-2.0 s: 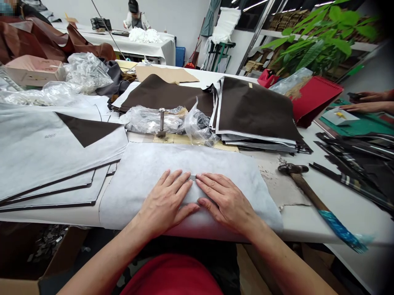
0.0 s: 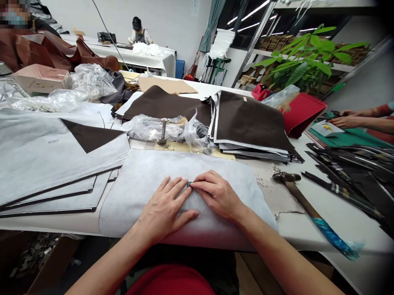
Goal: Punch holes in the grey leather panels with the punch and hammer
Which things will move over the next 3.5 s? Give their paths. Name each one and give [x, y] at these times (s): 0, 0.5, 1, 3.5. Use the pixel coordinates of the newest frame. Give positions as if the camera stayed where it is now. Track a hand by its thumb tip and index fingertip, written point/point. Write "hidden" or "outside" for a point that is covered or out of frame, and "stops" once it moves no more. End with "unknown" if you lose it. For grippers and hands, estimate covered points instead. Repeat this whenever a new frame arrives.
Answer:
hammer with blue-wrapped handle: [307, 206] [307, 206] [307, 206] [282, 205]
metal punch: [163, 132] [163, 132] [164, 132] [198, 178]
left hand: [197, 213]/[194, 188] [196, 213]/[193, 188] [197, 213]/[193, 188] [195, 187]/[190, 189]
right hand: [199, 188]/[189, 186] [199, 190]/[188, 188] [163, 142]/[163, 136] [261, 207]/[254, 174]

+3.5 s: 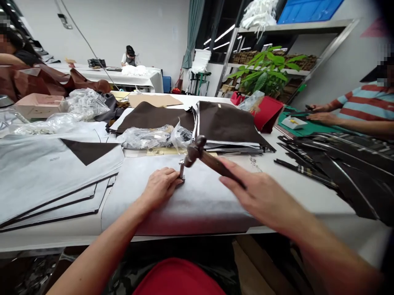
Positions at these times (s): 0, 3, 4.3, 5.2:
hammer with blue-wrapped handle: [228, 173] hidden [268, 179] [268, 179]
metal punch: [182, 171] [148, 139] stops
grey leather panel with folded brown corner: [52, 172] [34, 174] [181, 191] [181, 197]
left hand: [182, 181]/[178, 184] [91, 180]/[91, 183] [179, 158]/[180, 152] [190, 196]/[186, 180]

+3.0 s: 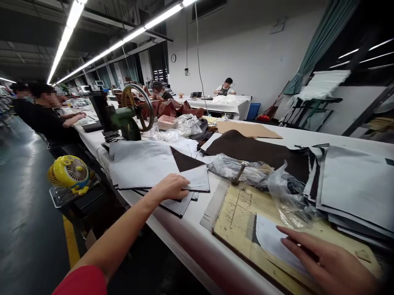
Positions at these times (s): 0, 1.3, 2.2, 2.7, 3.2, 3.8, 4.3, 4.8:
grey leather panel with folded brown corner: [154, 166] [271, 261] [260, 263] stops
small metal plate: hidden hidden hidden [285, 203] [279, 247] [278, 247] [280, 246] [282, 247]
left hand: [185, 189]/[183, 190] [286, 217]/[288, 210] [301, 291]/[291, 254] [292, 276]/[292, 260] [289, 276]/[289, 258] stops

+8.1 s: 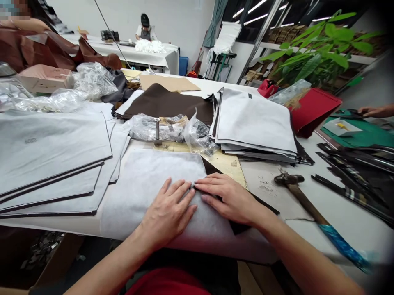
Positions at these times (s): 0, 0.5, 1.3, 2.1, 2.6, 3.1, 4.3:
hammer with blue-wrapped handle: [311, 210] [311, 210] [311, 210] [320, 220] hidden hidden [309, 232]
metal punch: [158, 131] [163, 134] [202, 177] [202, 178] [201, 178] [199, 173] [156, 130]
grey leather panel with folded brown corner: [190, 198] [190, 198] [190, 198] [190, 198] [190, 198] [190, 198] [227, 183]
small dark fitting: [193, 185] [196, 187] hidden hidden hidden hidden [229, 156]
left hand: [195, 206]/[198, 191] [195, 206]/[198, 191] [195, 205]/[198, 191] [200, 187]/[195, 192] [200, 188]/[194, 192] [198, 188]/[193, 191] [256, 115]/[264, 123]
right hand: [202, 190]/[192, 182] [165, 146]/[166, 147] [199, 187]/[194, 187] [291, 190]/[298, 183] unknown

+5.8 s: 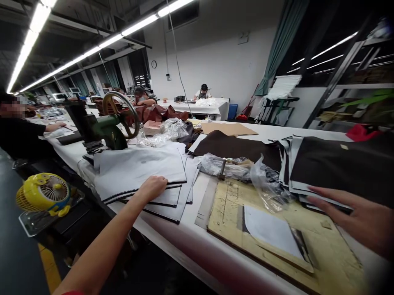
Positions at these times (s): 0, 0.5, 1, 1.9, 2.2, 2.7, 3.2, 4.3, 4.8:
grey leather panel: [140, 170] [183, 212] [276, 259] [269, 242] stops
small metal plate: hidden hidden hidden hidden [236, 159] [264, 229] [262, 230] [265, 233] [265, 233]
left hand: [163, 184]/[165, 187] [184, 228]/[191, 207] [236, 195]/[236, 189] [270, 255]/[276, 239] [280, 272]/[270, 237] [282, 274]/[272, 241] [277, 267]/[268, 238] [280, 266]/[271, 240] unknown

